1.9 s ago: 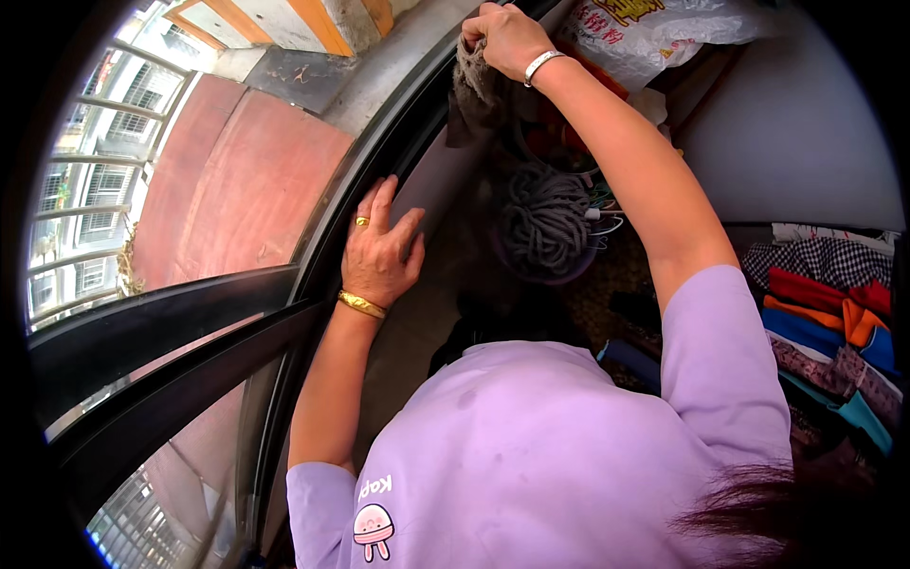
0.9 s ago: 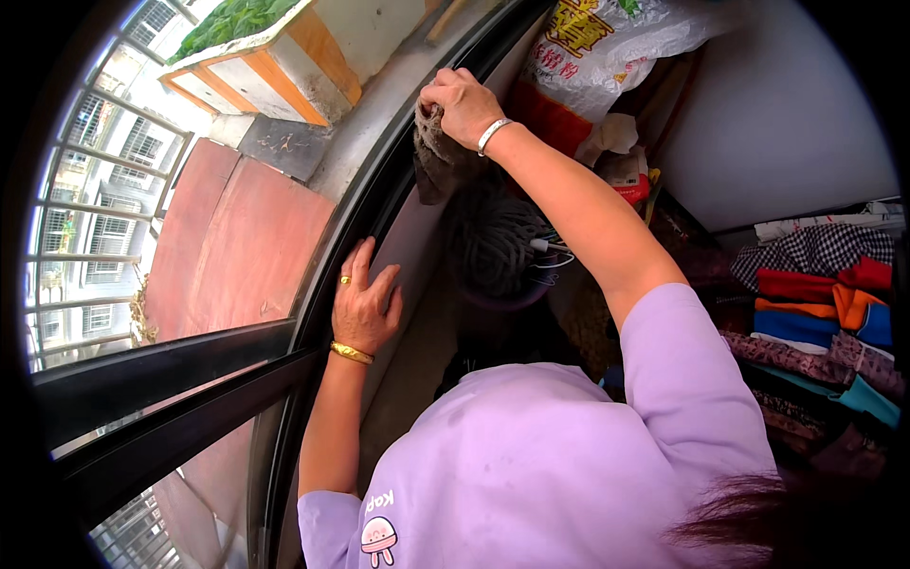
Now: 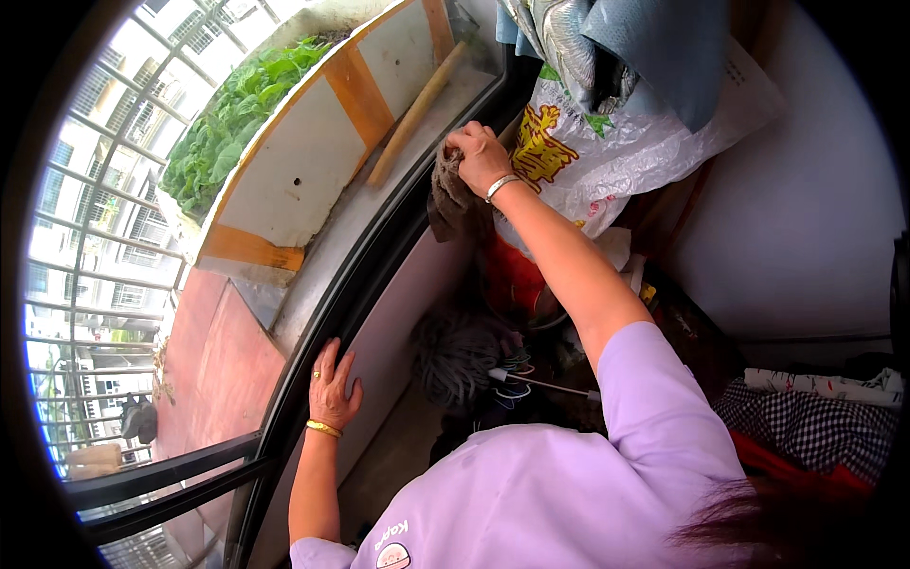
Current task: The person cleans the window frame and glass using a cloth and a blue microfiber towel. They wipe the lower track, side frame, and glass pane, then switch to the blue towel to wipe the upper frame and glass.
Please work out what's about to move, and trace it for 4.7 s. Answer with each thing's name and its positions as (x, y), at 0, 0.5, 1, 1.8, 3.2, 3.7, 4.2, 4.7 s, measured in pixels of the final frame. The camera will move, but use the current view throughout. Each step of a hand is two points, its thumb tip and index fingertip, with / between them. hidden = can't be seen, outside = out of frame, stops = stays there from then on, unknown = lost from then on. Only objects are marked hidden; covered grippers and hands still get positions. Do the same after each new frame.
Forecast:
gray-brown cloth: (452, 196) (504, 132) (499, 133) (416, 256) (380, 296) (494, 126) (521, 119) (513, 125)
black-framed sliding window pane: (227, 206) (227, 206) (218, 187) (143, 269) (158, 472) stops
left hand: (354, 380)/(352, 353) (350, 383)/(355, 364) (357, 379)/(360, 359) (343, 378)/(338, 351) (360, 334)/(323, 299) (373, 327)/(330, 285) stops
right hand: (462, 154)/(448, 149) (515, 76)/(529, 61) (501, 89)/(513, 70) (385, 257)/(368, 228) (386, 249)/(379, 245) (499, 62)/(508, 59) (477, 114)/(479, 115) (522, 87)/(532, 78)

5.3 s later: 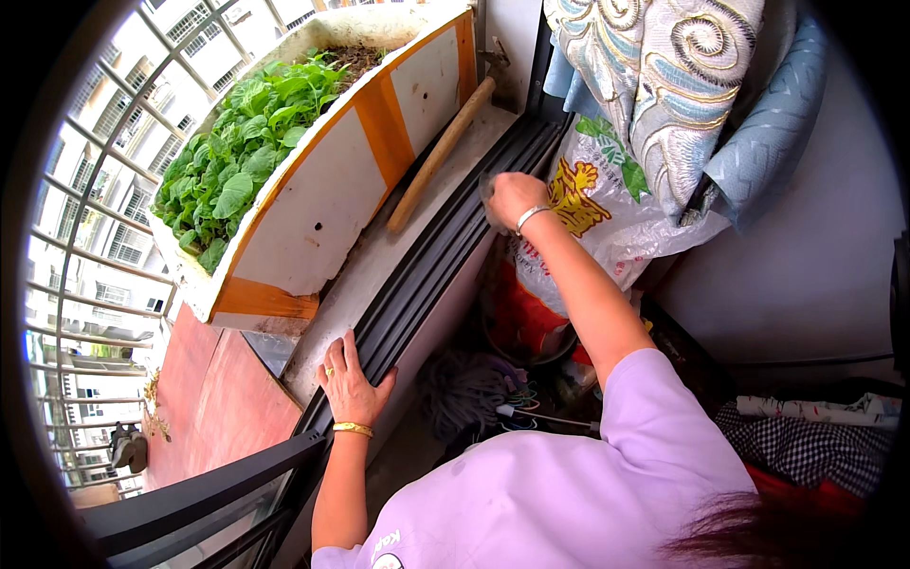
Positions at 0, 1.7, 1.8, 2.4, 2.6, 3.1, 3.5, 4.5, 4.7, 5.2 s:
gray-brown cloth: (492, 206) (418, 320) (427, 310) (454, 307) (377, 360) (486, 256) (414, 365) (367, 354) (407, 343) (377, 393)
right hand: (498, 198)/(499, 198) (421, 297)/(403, 294) (429, 283)/(411, 275) (389, 326)/(388, 325) (390, 347)/(376, 347) (480, 240)/(476, 236) (404, 344)/(395, 346) (372, 336)/(361, 336) (402, 309)/(395, 305) (364, 372)/(360, 376)

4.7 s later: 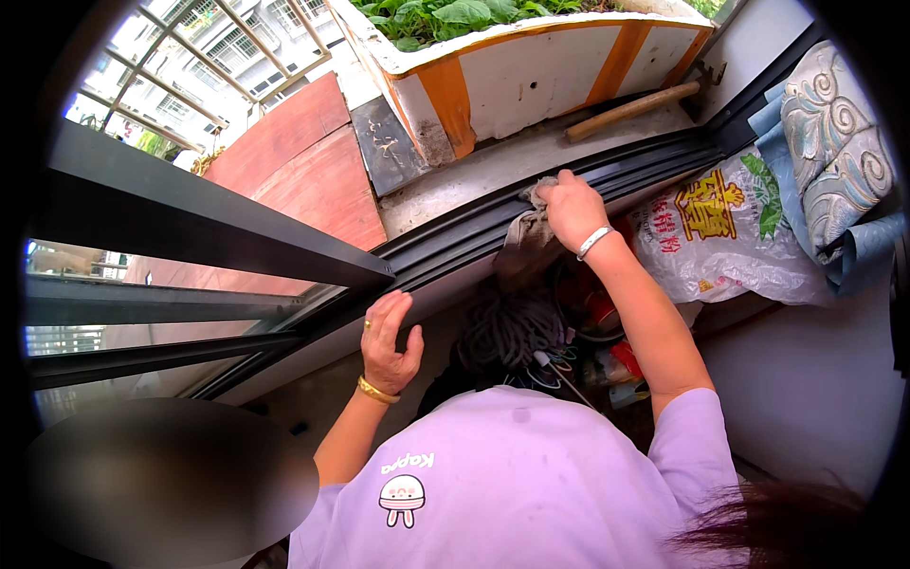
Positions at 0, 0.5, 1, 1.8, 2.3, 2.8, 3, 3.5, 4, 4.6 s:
gray-brown cloth: (529, 235) (471, 264) (444, 264) (438, 278) (490, 237) (434, 264) (491, 248) (467, 269) hidden hidden
left hand: (415, 325)/(412, 298) (346, 335)/(333, 316) (359, 334)/(343, 312) (363, 335)/(343, 309) (366, 338)/(345, 311) stops
right hand: (545, 202)/(538, 196) (472, 238)/(463, 240) (440, 254)/(431, 255) (412, 254)/(400, 251) (491, 213)/(472, 201) (436, 250)/(424, 253) (499, 230)/(489, 228) (413, 296)/(403, 295) (468, 258)/(466, 256) (407, 285)/(411, 286)

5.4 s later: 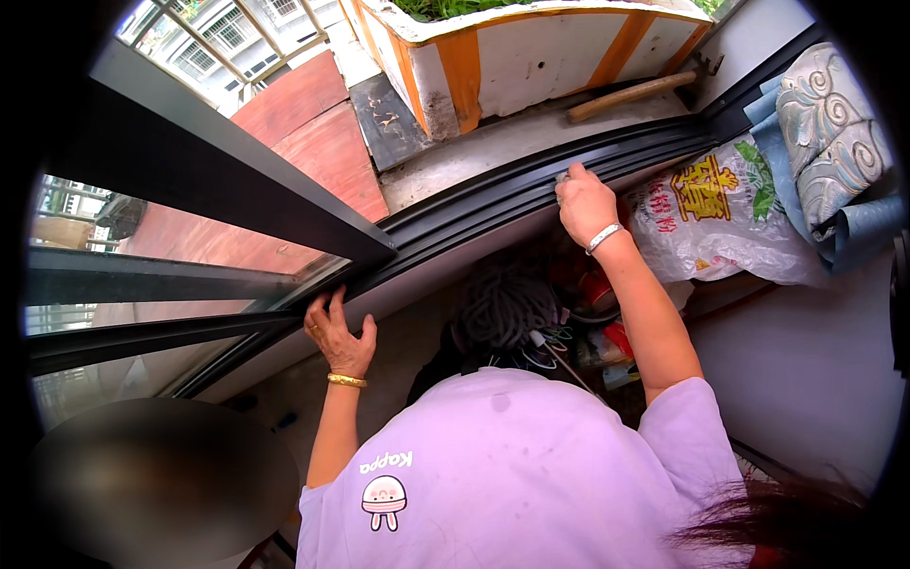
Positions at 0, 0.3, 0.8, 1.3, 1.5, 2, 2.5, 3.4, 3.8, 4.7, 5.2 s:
gray-brown cloth: (563, 182) (518, 241) (490, 238) (503, 216) (549, 195) (575, 192) (564, 194) (549, 189) (552, 183) (549, 190) (565, 200)
left hand: (367, 318)/(342, 286) (367, 318)/(341, 284) (359, 315)/(347, 289) (351, 294)/(337, 277) (353, 301)/(341, 285) (349, 324)/(348, 310) (354, 320)/(350, 305) (416, 297)/(418, 285) (459, 250)/(444, 221) (464, 244)/(441, 212) unknown
right hand: (564, 197)/(562, 198) (456, 249)/(449, 252) (496, 192)/(495, 181) (533, 170)/(526, 149) (577, 159)/(573, 141) (593, 178)/(588, 152) (586, 176)/(580, 152) (568, 169)/(570, 149) (559, 176)/(568, 152) (553, 174)/(560, 151) (582, 190)/(585, 166)

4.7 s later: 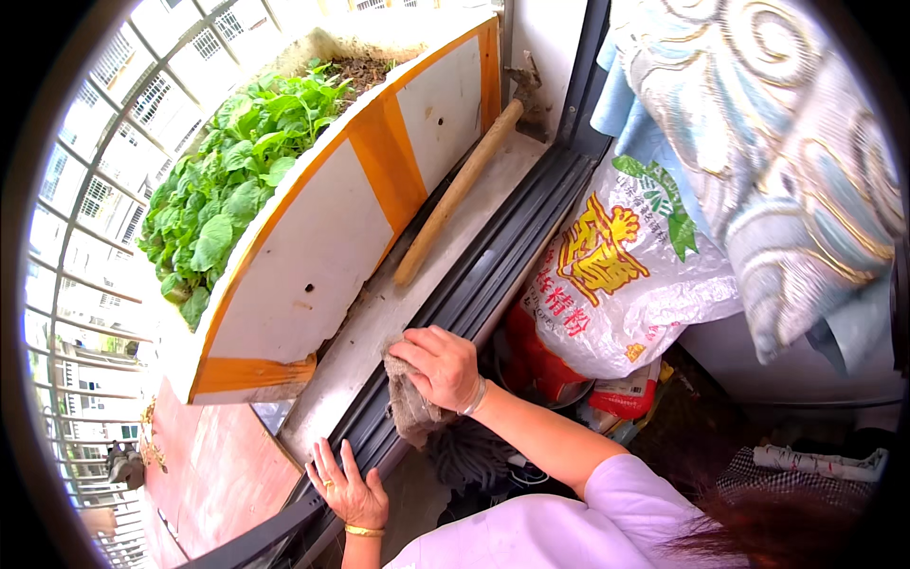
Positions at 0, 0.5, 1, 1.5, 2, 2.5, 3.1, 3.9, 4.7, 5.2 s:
gray-brown cloth: (409, 395) (427, 393) (511, 354) (548, 166) (439, 280) (490, 280) (421, 345) (497, 347) (348, 411) (375, 417)
right hand: (410, 367)/(398, 348) (442, 377)/(429, 352) (546, 282)/(543, 258) (525, 174)/(537, 154) (441, 296)/(433, 284) (493, 274)/(486, 250) (419, 342)/(419, 320) (491, 287)/(488, 268) (354, 453)/(340, 432) (401, 306)/(400, 295)

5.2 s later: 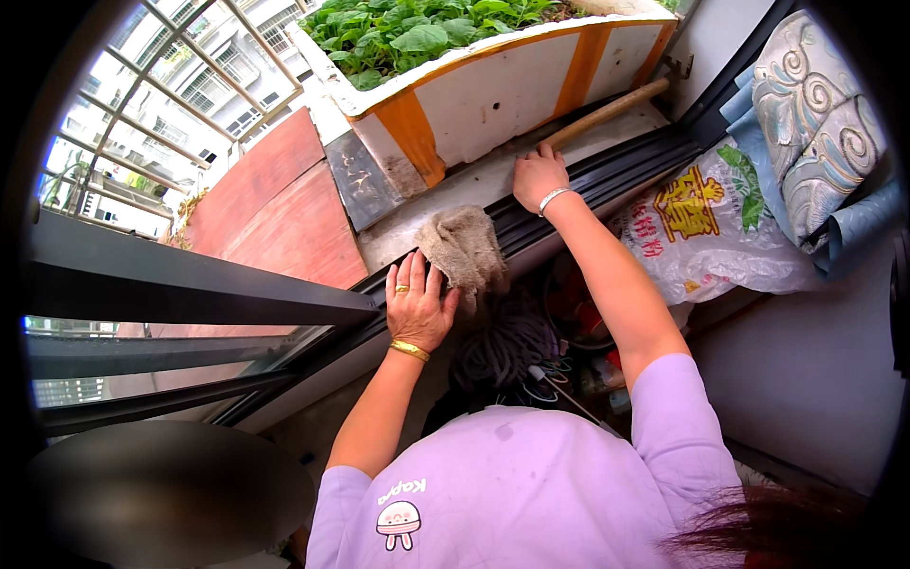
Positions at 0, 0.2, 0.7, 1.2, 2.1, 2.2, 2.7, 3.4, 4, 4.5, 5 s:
gray-brown cloth: (464, 252) (464, 252) (464, 252) (464, 252) (400, 275) (397, 277) (408, 350) (421, 304) (488, 268) (474, 310) (325, 353)
black-framed sliding window pane: (159, 356) (159, 356) (159, 356) (159, 356) (159, 356) (159, 356) (160, 335) (228, 225) (270, 144) (258, 139) (258, 139)
left hand: (457, 290)/(435, 262) (456, 290)/(434, 262) (456, 291)/(434, 264) (457, 292)/(435, 263) (353, 386)/(335, 369) (350, 380)/(329, 363) (361, 334)/(325, 308) (456, 287)/(418, 243) (565, 238)/(519, 186) (484, 307)/(457, 267) (337, 348)/(302, 349)
right hand: (521, 175)/(519, 170) (488, 182)/(476, 181) (490, 180)/(474, 171) (470, 188)/(456, 179) (419, 284)/(408, 277) (414, 288)/(402, 281) (403, 357)/(383, 339) (439, 309)/(439, 288) (519, 286)/(517, 271) (535, 279)/(515, 251) (664, 91)/(635, 72)

